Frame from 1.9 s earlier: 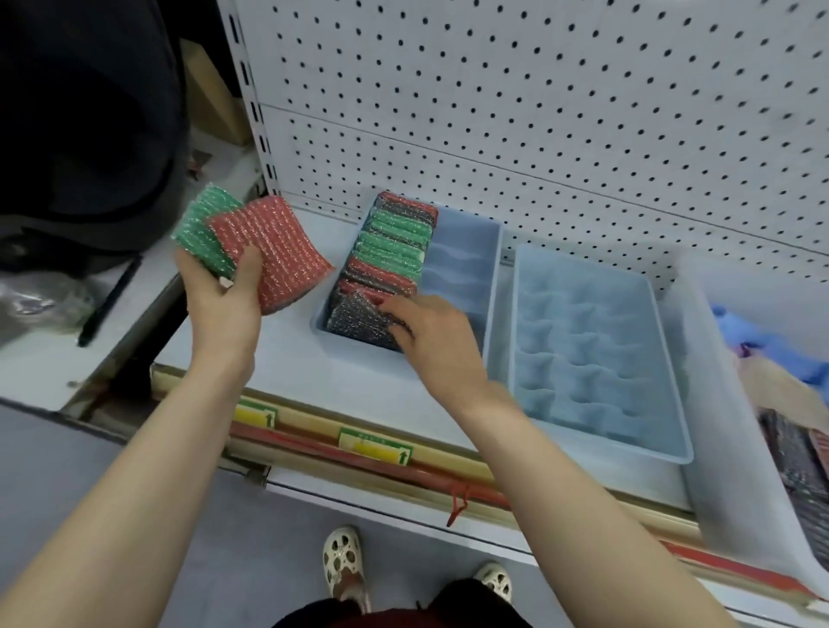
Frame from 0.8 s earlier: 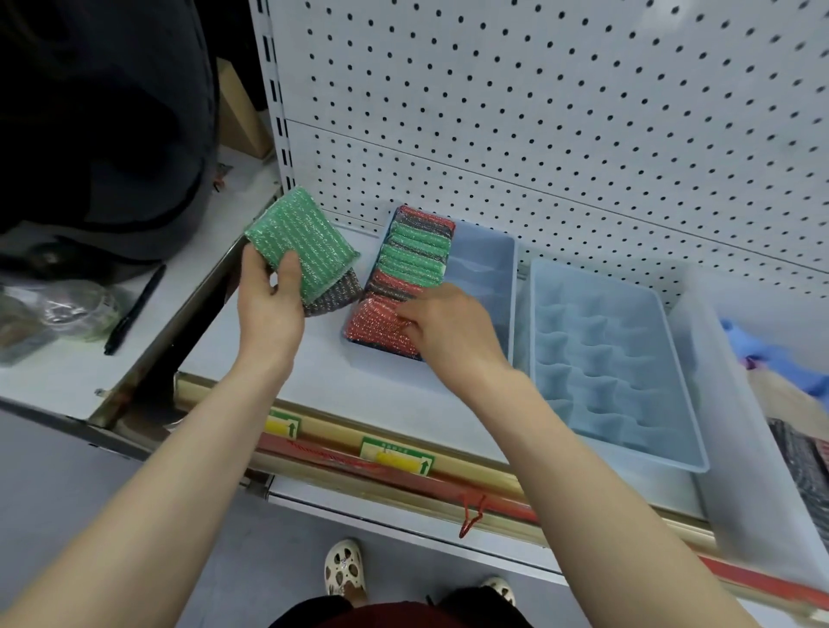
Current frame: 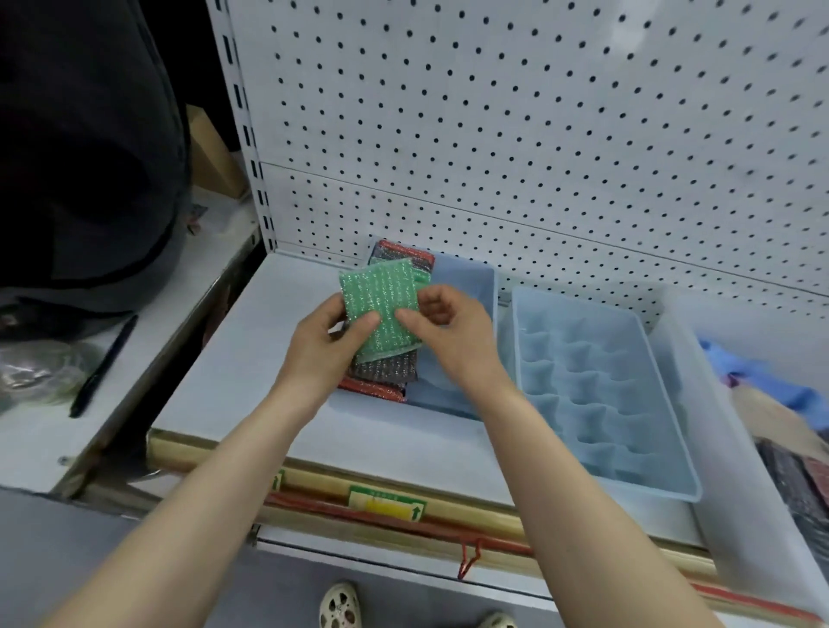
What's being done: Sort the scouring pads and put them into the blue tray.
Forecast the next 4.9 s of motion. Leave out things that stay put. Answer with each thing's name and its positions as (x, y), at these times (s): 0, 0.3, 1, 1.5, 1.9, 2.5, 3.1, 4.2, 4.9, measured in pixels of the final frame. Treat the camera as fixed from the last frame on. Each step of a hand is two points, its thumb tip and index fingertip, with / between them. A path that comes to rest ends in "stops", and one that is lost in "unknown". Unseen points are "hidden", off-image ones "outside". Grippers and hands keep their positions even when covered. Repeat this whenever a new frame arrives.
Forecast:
green scouring pad: (381, 308) (482, 274) (448, 279) (458, 291) stops
gray scouring pad: (386, 366) (404, 297) (406, 277) (471, 251) (447, 298) (467, 314) (480, 319) stops
left hand: (374, 311)/(378, 295) (392, 289)/(385, 248) (395, 268)/(386, 242) (417, 290)/(419, 263) (415, 311)/(420, 289) (428, 331)/(430, 308) (722, 418)/(729, 385) outside/(819, 380) outside/(801, 362)
right hand: (396, 311)/(411, 301) (498, 276)/(504, 267) (468, 262)/(466, 255) (487, 261)/(489, 246) (474, 304)/(463, 299) (497, 321)/(481, 295) outside outside outside

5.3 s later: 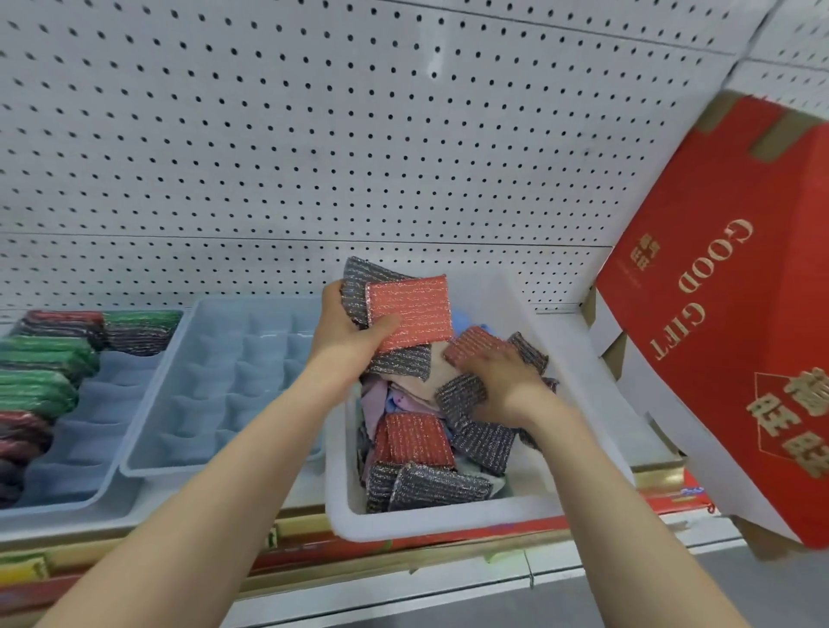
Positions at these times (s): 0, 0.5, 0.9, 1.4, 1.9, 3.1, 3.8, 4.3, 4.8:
gray scouring pad: (461, 396) (417, 295) (163, 297) (94, 332) (112, 337) (55, 325) stops
red scouring pad: (409, 312) (281, 295) (11, 291) outside outside (67, 305) outside stops
gray scouring pad: (364, 286) (201, 266) outside outside outside outside outside (15, 318) (60, 358)
gray scouring pad: (403, 360) (274, 351) (38, 349) outside outside outside outside outside outside
left hand: (398, 315)/(357, 283) (285, 301)/(241, 258) (20, 298)/outside outside outside outside outside outside outside
right hand: (474, 405)/(460, 360) (432, 285)/(444, 284) (204, 302)/(203, 292) (127, 322)/(125, 308) (151, 334)/(149, 335) (135, 310)/(134, 290) (29, 286)/(64, 280) (103, 323)/(101, 308) (129, 355)/(136, 341)

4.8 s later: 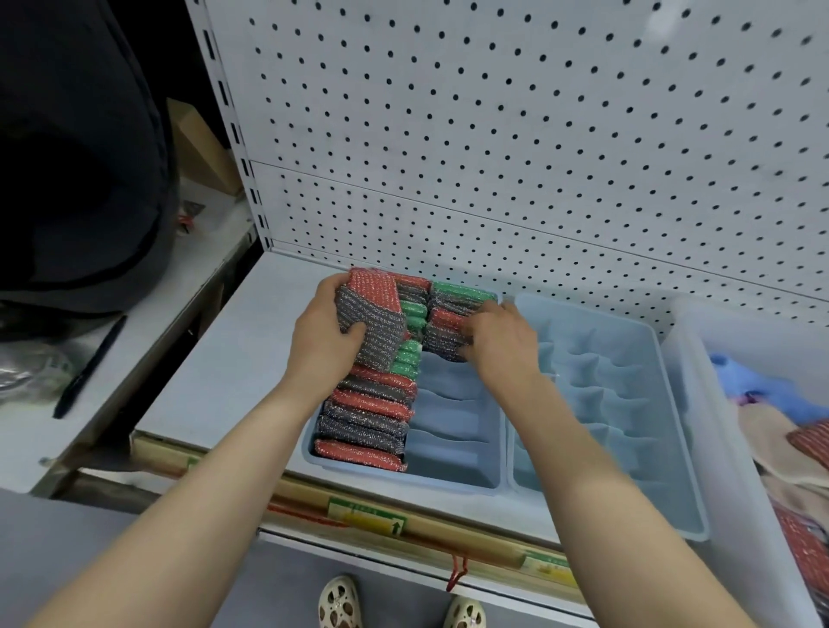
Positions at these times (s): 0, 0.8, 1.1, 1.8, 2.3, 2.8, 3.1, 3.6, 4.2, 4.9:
red scouring pad: (376, 287) (430, 277) (473, 322) (439, 346) (449, 340) stops
gray scouring pad: (370, 328) (408, 323) (378, 311) (381, 330) (454, 325) (440, 365) (439, 359) (463, 368) stops
red scouring pad: (812, 442) (812, 442) (812, 442) (812, 442) (812, 442) (812, 442) (812, 442) (812, 442) (772, 436) (715, 389)
left hand: (359, 320)/(348, 273) (403, 317)/(389, 270) (376, 311)/(360, 290) (367, 333)/(359, 318) (414, 359)/(407, 321) (400, 381)/(406, 364) (398, 378)/(405, 364) (440, 371)/(454, 355) outside (818, 418)/(803, 394)
right hand: (467, 343)/(470, 328) (433, 294)/(432, 295) (489, 327)/(483, 310) (467, 354)/(456, 350) (473, 335)/(477, 309) (470, 373)/(459, 356) (476, 369)/(460, 347) (559, 373)/(560, 345) outside outside

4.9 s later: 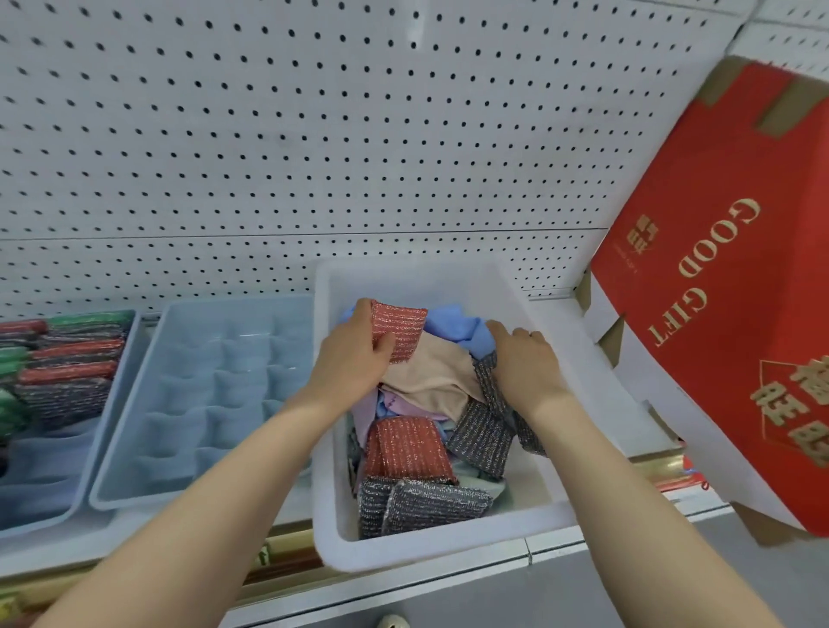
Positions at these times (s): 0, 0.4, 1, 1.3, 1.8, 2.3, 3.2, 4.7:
red scouring pad: (398, 330) (409, 337) (388, 339) (380, 331) (145, 301) outside outside outside
gray scouring pad: (490, 379) (458, 344) (416, 367) (412, 353) (192, 316) outside outside (52, 403)
gray scouring pad: (530, 434) (530, 434) (528, 431) (527, 429) (322, 299) (24, 378) (50, 397) (50, 397)
left hand: (389, 329)/(379, 314) (410, 325)/(410, 322) (412, 355)/(392, 327) (406, 344)/(383, 318) (187, 312)/(124, 273) outside outside outside
right hand: (506, 358)/(495, 322) (479, 320)/(476, 309) (514, 426)/(508, 408) (508, 377)/(519, 364) (344, 307)/(349, 310) (69, 375)/(60, 351) outside/(13, 352) (17, 395)/(6, 376)

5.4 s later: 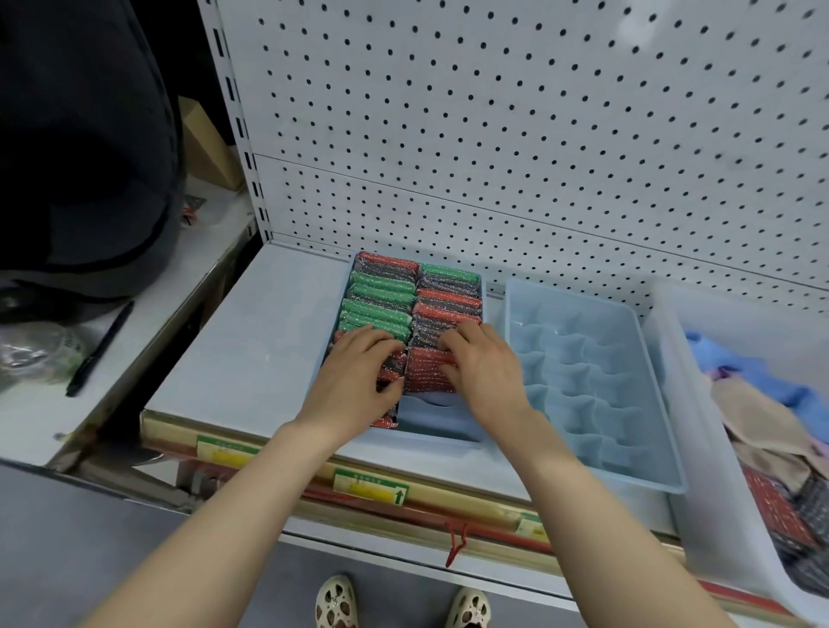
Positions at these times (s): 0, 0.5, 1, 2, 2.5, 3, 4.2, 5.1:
gray scouring pad: outside outside outside (798, 414) (793, 412) (813, 392) (365, 276) (350, 279)
red scouring pad: (777, 510) (777, 510) (768, 509) (769, 453) (772, 456) hidden hidden hidden
gray scouring pad: (741, 543) (741, 543) (741, 543) (741, 543) (726, 515) outside (407, 247) (388, 290)
red scouring pad: hidden hidden hidden (775, 505) (727, 473) (815, 430) (401, 300) (376, 330)
gray scouring pad: (828, 509) (828, 509) (828, 509) (828, 509) (828, 509) (828, 509) (523, 318) (430, 368)
left hand: (400, 376)/(401, 339) (505, 373)/(513, 338) (799, 488)/(790, 441) (784, 394)/(779, 353) (778, 404)/(781, 365) outside/(809, 370) (403, 261)/(374, 246) (372, 299)/(357, 279)
right hand: (445, 366)/(446, 344) (649, 378)/(653, 352) outside/(813, 544) (794, 560)/(796, 550) (752, 522)/(734, 479) outside (531, 334)/(549, 318) (431, 363)/(441, 346)

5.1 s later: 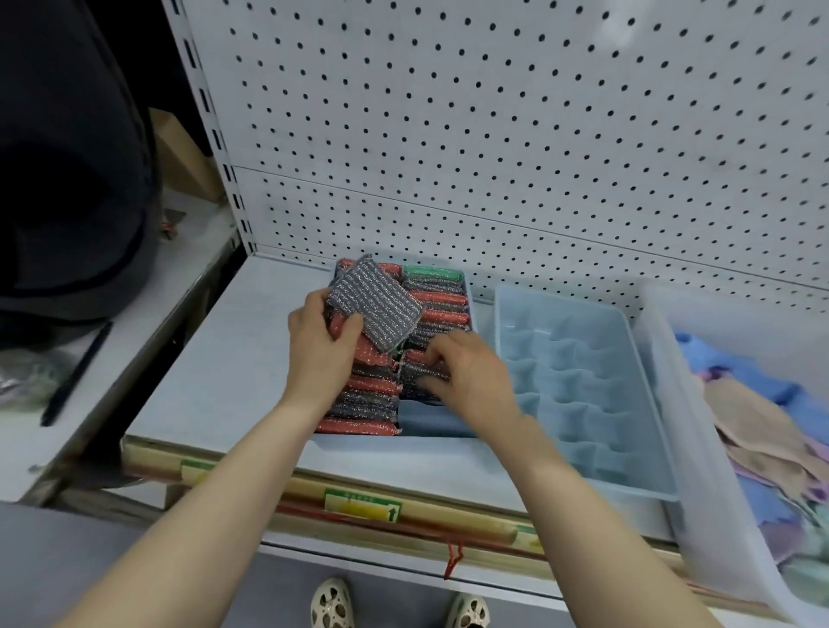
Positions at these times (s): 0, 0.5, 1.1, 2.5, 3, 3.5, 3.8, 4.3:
gray scouring pad: (332, 295) (324, 296) hidden (396, 313) (383, 310) (374, 322) (371, 317) (411, 352)
red scouring pad: hidden hidden hidden (350, 320) (331, 317) (326, 314) (323, 313) (371, 330)
gray scouring pad: (374, 303) (444, 348) (427, 386) hidden (414, 371) (414, 371) hidden hidden
red scouring pad: (363, 344) (364, 309) (375, 324) (414, 373) (424, 398) (393, 399) (402, 390) (412, 403)
left hand: (357, 313)/(341, 293) (358, 302)/(338, 279) (368, 317)/(356, 291) (384, 328)/(373, 287) (365, 319)/(349, 279) (354, 325)/(345, 287) (354, 321)/(343, 283) (373, 333)/(375, 299)
right hand: (421, 375)/(430, 358) (464, 358)/(475, 347) (422, 360)/(434, 342) (415, 391)/(416, 372) (458, 391)/(449, 393) (401, 404)/(419, 401) (413, 394)/(419, 367) (428, 350)/(436, 331)

